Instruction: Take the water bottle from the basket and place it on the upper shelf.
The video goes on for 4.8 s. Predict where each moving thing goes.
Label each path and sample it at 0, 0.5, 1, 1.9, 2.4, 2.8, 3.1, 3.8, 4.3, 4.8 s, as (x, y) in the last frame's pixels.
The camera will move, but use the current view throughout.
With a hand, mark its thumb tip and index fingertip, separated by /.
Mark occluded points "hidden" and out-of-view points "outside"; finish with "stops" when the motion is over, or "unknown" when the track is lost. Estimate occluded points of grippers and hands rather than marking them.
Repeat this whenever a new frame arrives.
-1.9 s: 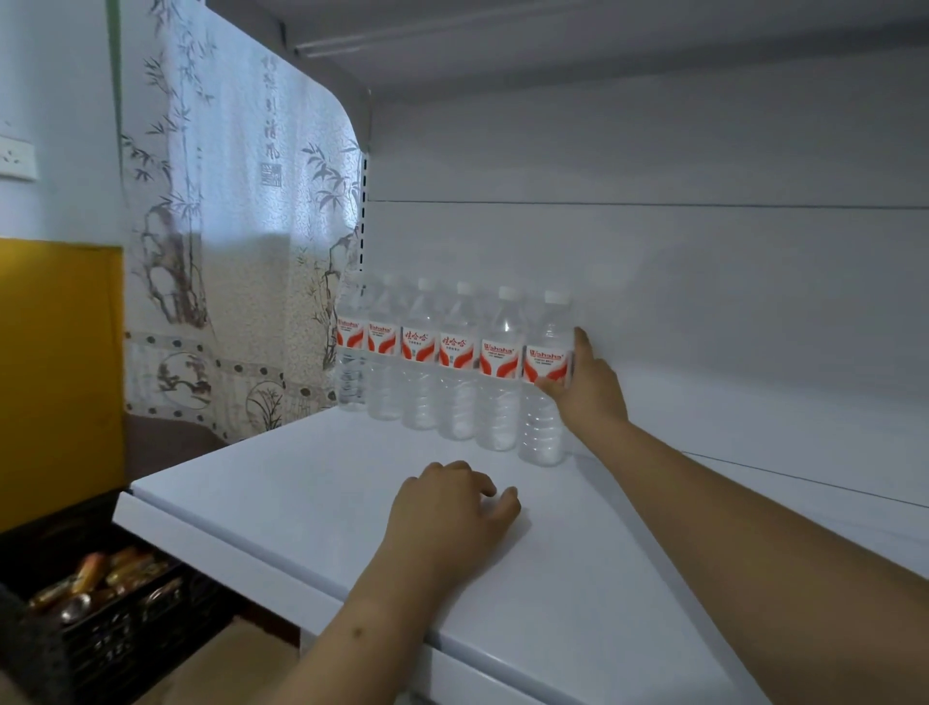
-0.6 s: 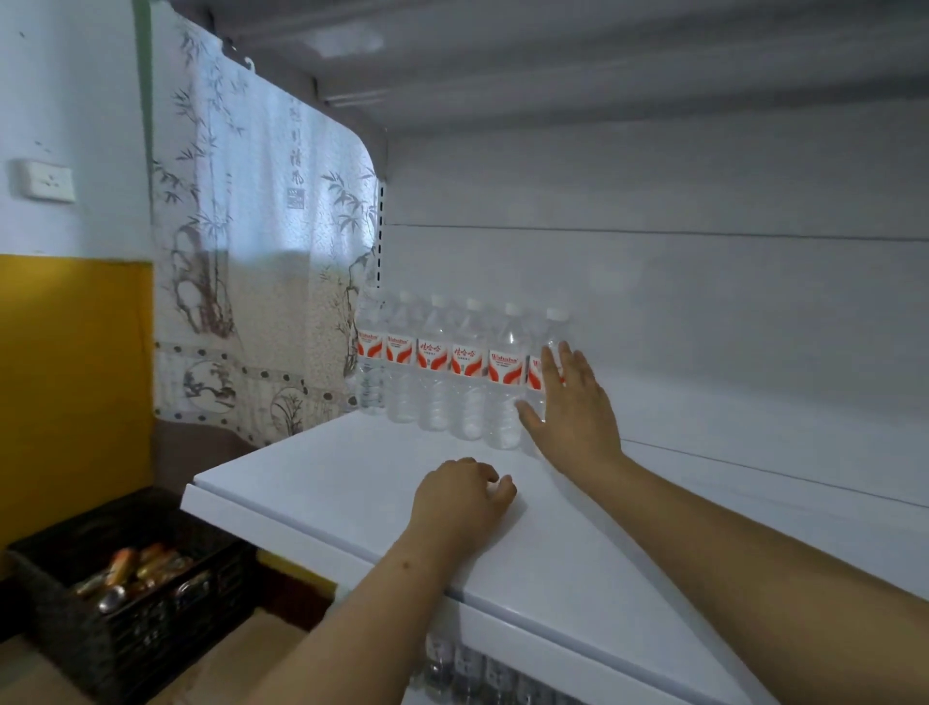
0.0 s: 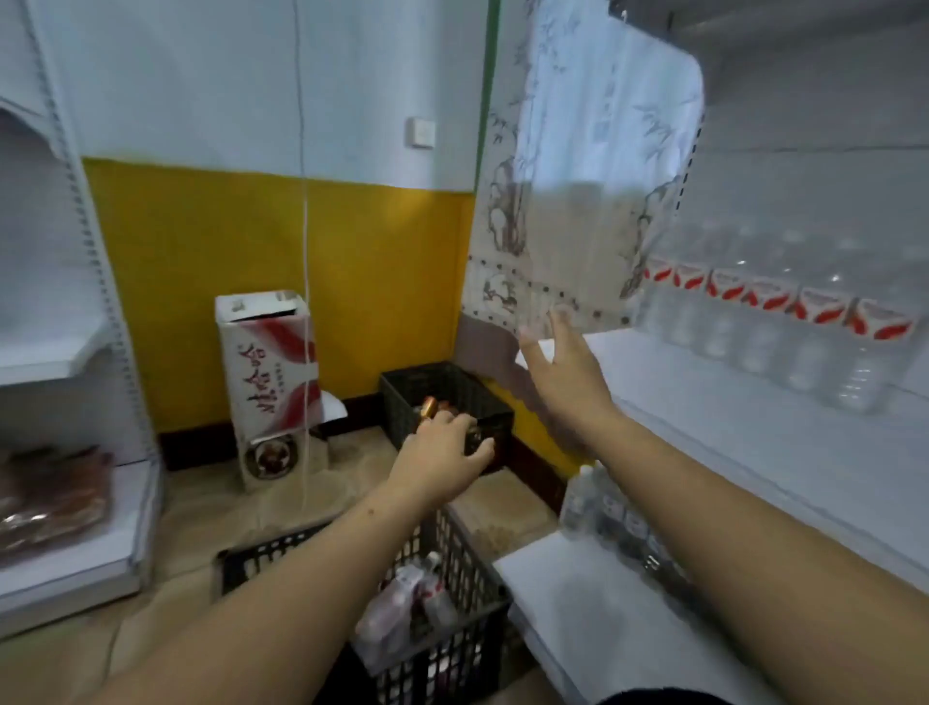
clear water bottle with red-white label: (389, 608) (385, 587) (398, 589) (416, 423) (695, 328) outside outside outside outside outside
left hand: (494, 437)/(474, 419) (371, 614)/(356, 601) (396, 618)/(380, 611) (412, 488)/(395, 449) (696, 393)/(654, 342) (841, 403)/(825, 358) (885, 412)/(899, 354) (841, 404)/(823, 347) (543, 422)/(533, 381) (307, 601)/(297, 585)
right hand: (519, 327)/(549, 307) (412, 514)/(423, 516) (422, 576)/(429, 597) (433, 375)/(440, 386) (689, 309)/(719, 272) outside (917, 334)/outside (904, 300)/outside (546, 292)/(578, 271) (372, 487)/(392, 475)

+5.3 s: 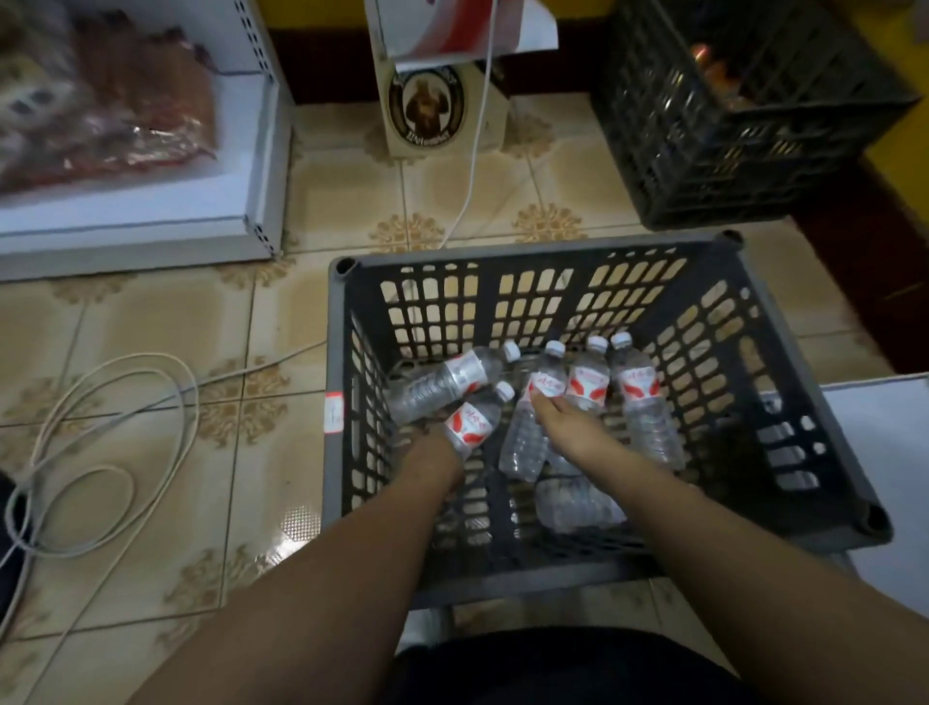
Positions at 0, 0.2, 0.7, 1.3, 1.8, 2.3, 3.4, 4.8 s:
clear water bottle with red-white label: (463, 432) (464, 430) (524, 405) hidden hidden hidden hidden hidden
left hand: (460, 472)/(441, 440) (466, 472)/(440, 441) (548, 462)/(528, 437) unknown
right hand: (531, 382)/(534, 395) (524, 392)/(520, 419) (541, 367)/(529, 394) unknown

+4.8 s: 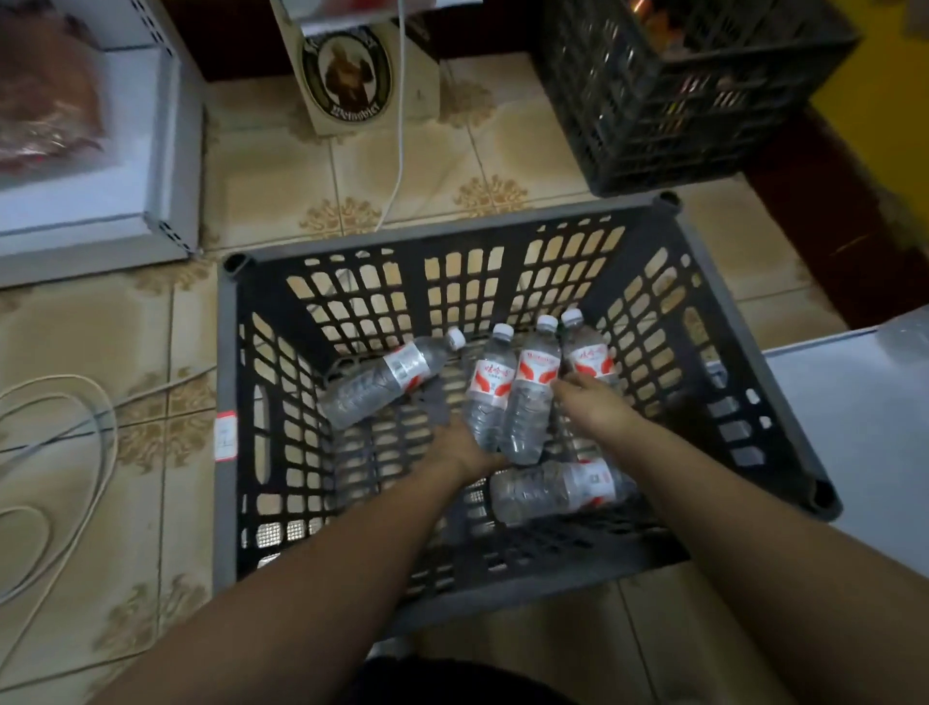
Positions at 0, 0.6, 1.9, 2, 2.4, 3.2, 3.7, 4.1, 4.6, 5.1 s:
clear water bottle with red-white label: (489, 392) (516, 380) hidden hidden hidden hidden hidden hidden hidden hidden
left hand: (520, 463)/(475, 421) (537, 424)/(534, 416) unknown
right hand: (551, 375)/(553, 380) (547, 330)/(523, 357) unknown

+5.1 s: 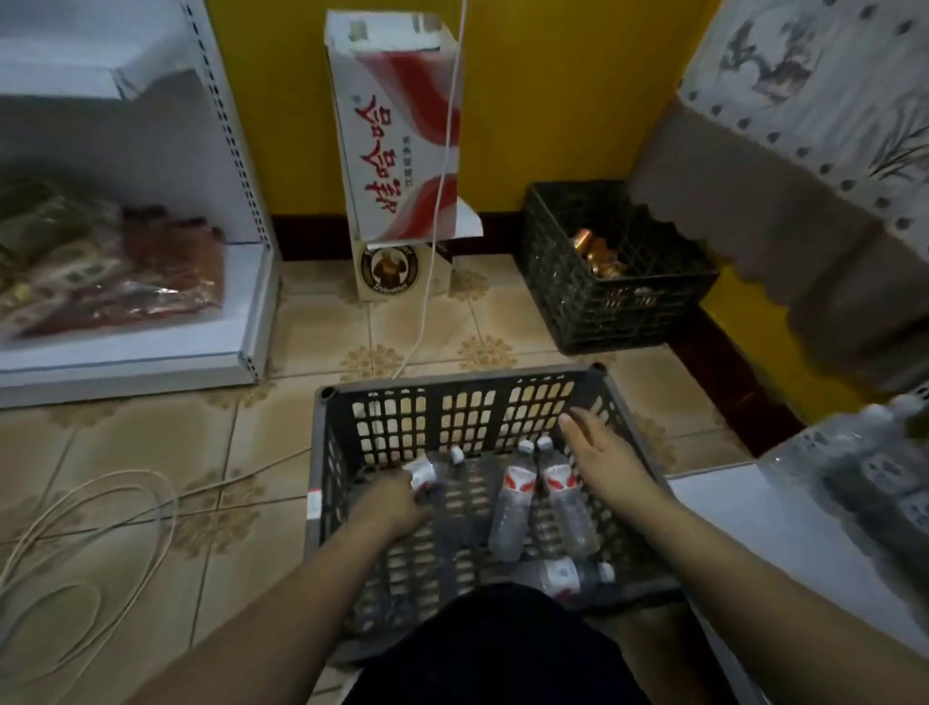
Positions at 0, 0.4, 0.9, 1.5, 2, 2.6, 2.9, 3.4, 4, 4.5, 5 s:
clear water bottle with red-white label: (414, 477) (408, 477) (455, 512) (628, 404) hidden hidden hidden hidden hidden hidden hidden
left hand: (437, 500)/(429, 475) (403, 506)/(383, 479) (470, 524)/(449, 525) (641, 470)/(636, 459) unknown
right hand: (561, 412)/(568, 406) (485, 462)/(487, 469) (497, 457)/(485, 492) (659, 307)/(635, 332) unknown

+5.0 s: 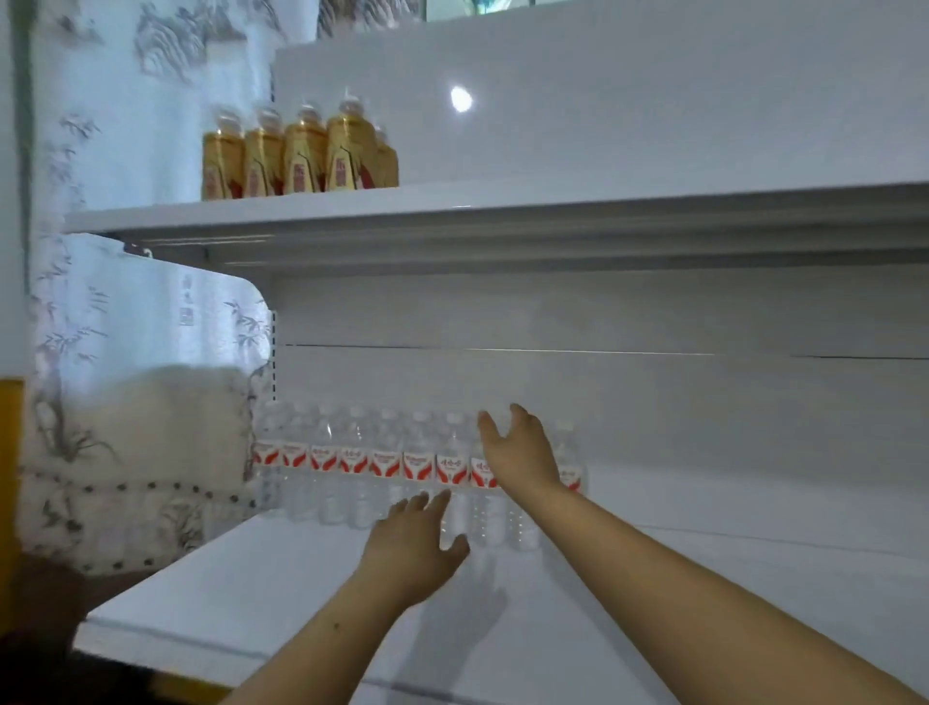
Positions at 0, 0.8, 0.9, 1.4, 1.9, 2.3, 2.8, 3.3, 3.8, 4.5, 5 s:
clear water bottle with red-white label: hidden hidden hidden outside outside outside outside outside (301, 576) (603, 489) (597, 490)
left hand: (466, 528)/(446, 478) outside outside outside outside outside outside outside (261, 628)/(286, 600) (564, 555)/(555, 503) (565, 561)/(560, 507)
right hand: (482, 409)/(511, 401) outside outside outside outside outside outside outside (292, 550)/(315, 535) (587, 487)/(613, 460) (586, 508)/(601, 490)

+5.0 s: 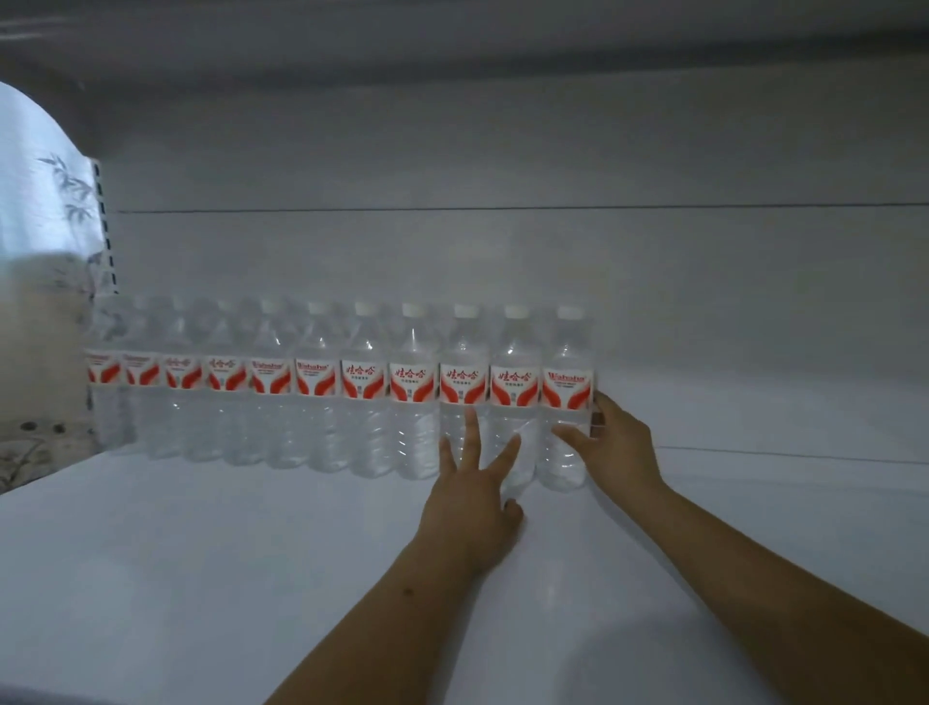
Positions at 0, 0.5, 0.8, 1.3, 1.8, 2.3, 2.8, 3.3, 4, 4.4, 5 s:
clear water bottle with red-white label: outside outside outside outside outside outside outside outside outside (53, 562) (646, 396)
left hand: (521, 496)/(517, 425) (512, 493)/(489, 422) (411, 549)/(389, 482) outside outside outside outside outside unknown
right hand: (552, 425)/(572, 402) (557, 415)/(590, 406) (424, 345)/(467, 334) outside outside outside outside outside outside outside/(88, 408) (631, 404)/(664, 312)

